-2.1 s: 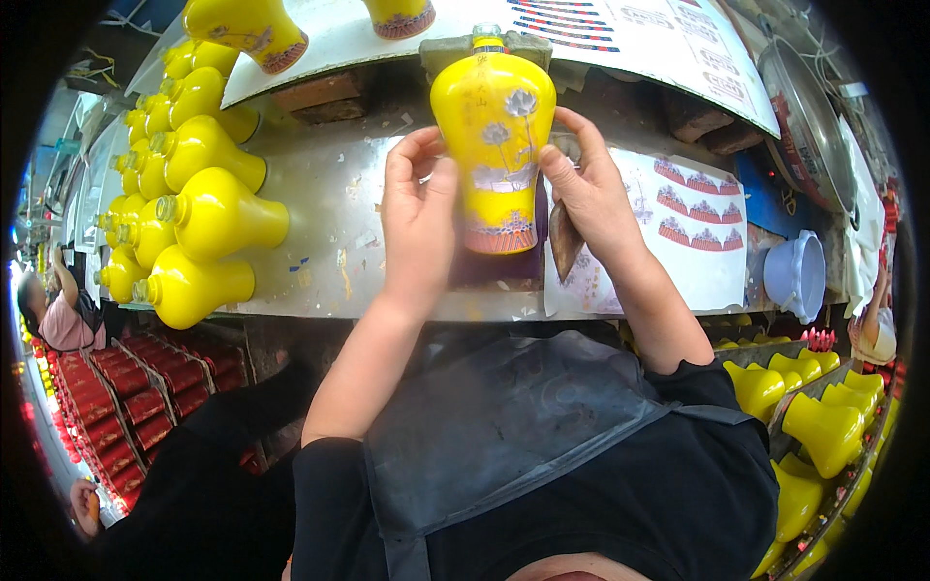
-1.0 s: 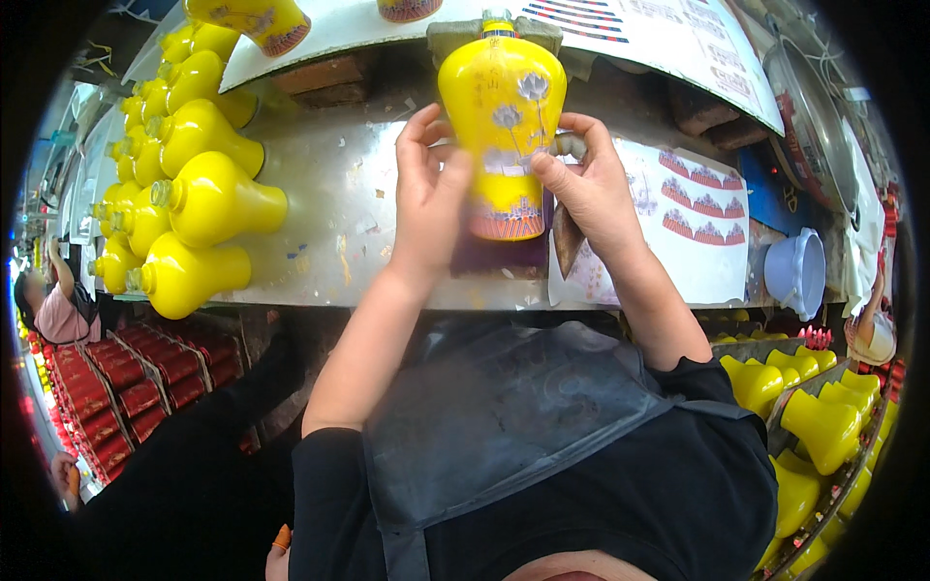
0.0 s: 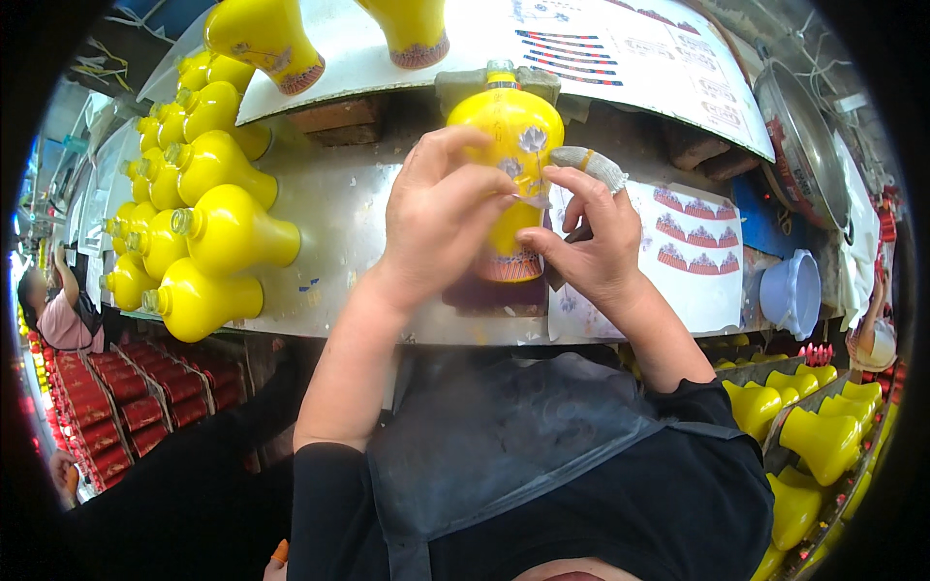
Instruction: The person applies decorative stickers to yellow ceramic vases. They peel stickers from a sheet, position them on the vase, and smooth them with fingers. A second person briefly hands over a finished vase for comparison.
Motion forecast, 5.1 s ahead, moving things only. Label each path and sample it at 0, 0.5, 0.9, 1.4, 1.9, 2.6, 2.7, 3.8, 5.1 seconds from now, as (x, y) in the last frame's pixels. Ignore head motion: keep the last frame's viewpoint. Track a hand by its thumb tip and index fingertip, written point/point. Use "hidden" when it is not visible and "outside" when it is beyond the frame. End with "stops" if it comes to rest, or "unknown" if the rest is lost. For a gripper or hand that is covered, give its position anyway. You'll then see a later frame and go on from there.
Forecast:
translucent lotus flower decal: (525, 166) (531, 163) (520, 145) (514, 145) (515, 179) (516, 188) stops
brown pointed scraper: (577, 237) (579, 249) (592, 240) (589, 243) (580, 246) hidden hidden (578, 175) (573, 232)
left hand: (496, 196)/(500, 188) (501, 175)/(491, 159) (486, 147)/(483, 139) (463, 151)/(465, 138) (453, 213)/(470, 200) (443, 228)/(454, 220) (443, 229)/(455, 220) (519, 195)/(450, 119) (530, 199)/(493, 105)
right hand: (530, 225)/(549, 175) (559, 188)/(550, 170) (562, 158)/(552, 149) (562, 164)/(550, 153) (563, 200)/(544, 183) (575, 224)/(559, 216) (574, 224)/(558, 217) (556, 119)/(501, 91) (533, 145)/(544, 102)

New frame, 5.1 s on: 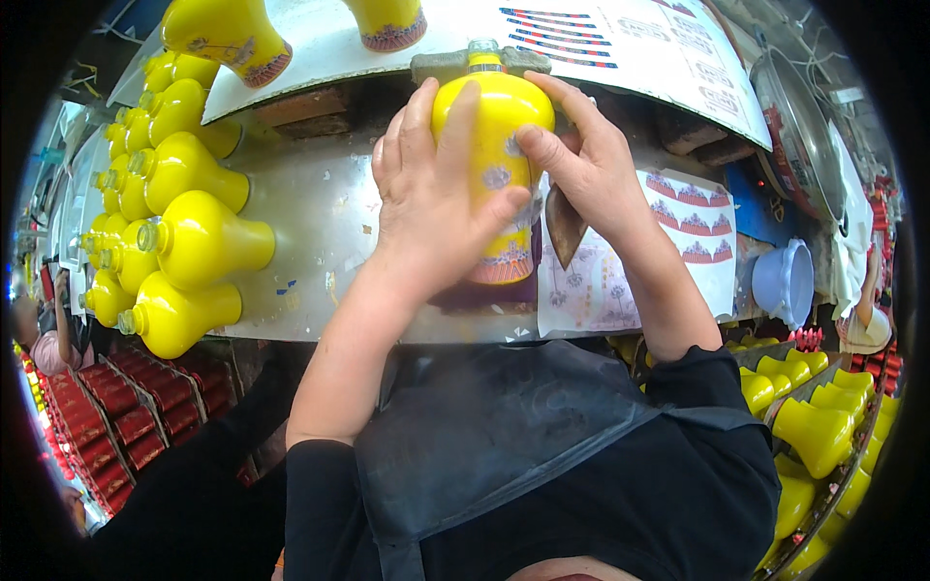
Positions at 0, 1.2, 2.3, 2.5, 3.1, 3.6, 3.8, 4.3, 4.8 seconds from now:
translucent lotus flower decal: (509, 177) (519, 176) (515, 175) (515, 176) (488, 172) (498, 172) (504, 173) (506, 166) (488, 171)
brown pointed scraper: (564, 227) (584, 258) (577, 272) (578, 271) (577, 275) (577, 298) (571, 305) (563, 303) (563, 293)
left hand: (517, 192)/(475, 90) (462, 204)/(431, 141) (469, 224)/(446, 170) (470, 238)/(445, 174) (448, 200)/(502, 197) (463, 283)/(493, 242) (453, 245)/(482, 225) (469, 221)/(475, 211) (432, 234)/(428, 174)
right hand: (520, 133)/(531, 85) (529, 184)/(551, 108) (542, 193)/(555, 119) (552, 188)/(554, 121) (558, 193)/(549, 128) (538, 227)/(534, 165) (528, 227)/(531, 160) (523, 228)/(537, 160) (529, 215)/(541, 151)

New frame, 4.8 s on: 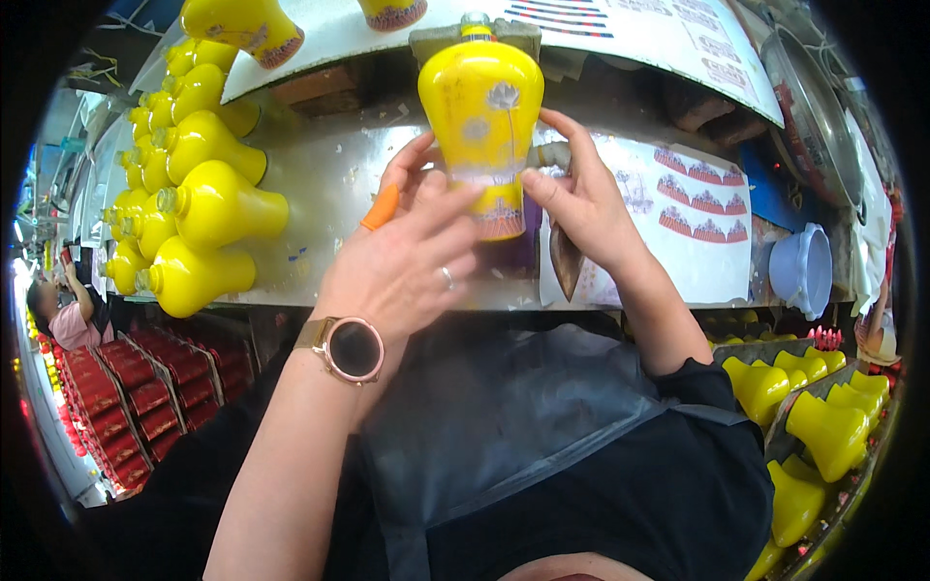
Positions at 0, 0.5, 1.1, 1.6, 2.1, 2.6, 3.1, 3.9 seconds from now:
brown pointed scraper: (565, 260) (566, 266) (558, 265) (546, 264) (543, 258) (537, 257) (538, 256) (552, 259)
left hand: (431, 195)/(430, 142) (425, 182)/(437, 136) (449, 181)/(442, 137) (440, 177)/(444, 142) (434, 177)/(438, 135) (441, 173)/(436, 133) (442, 173)/(431, 132) (472, 171)/(429, 116)
right hand: (528, 178)/(542, 120) (521, 187)/(539, 123) (509, 198)/(539, 127) (502, 191)/(542, 122) (503, 184)/(544, 121) (502, 183)/(545, 120) (503, 182)/(546, 118) (516, 177)/(539, 118)

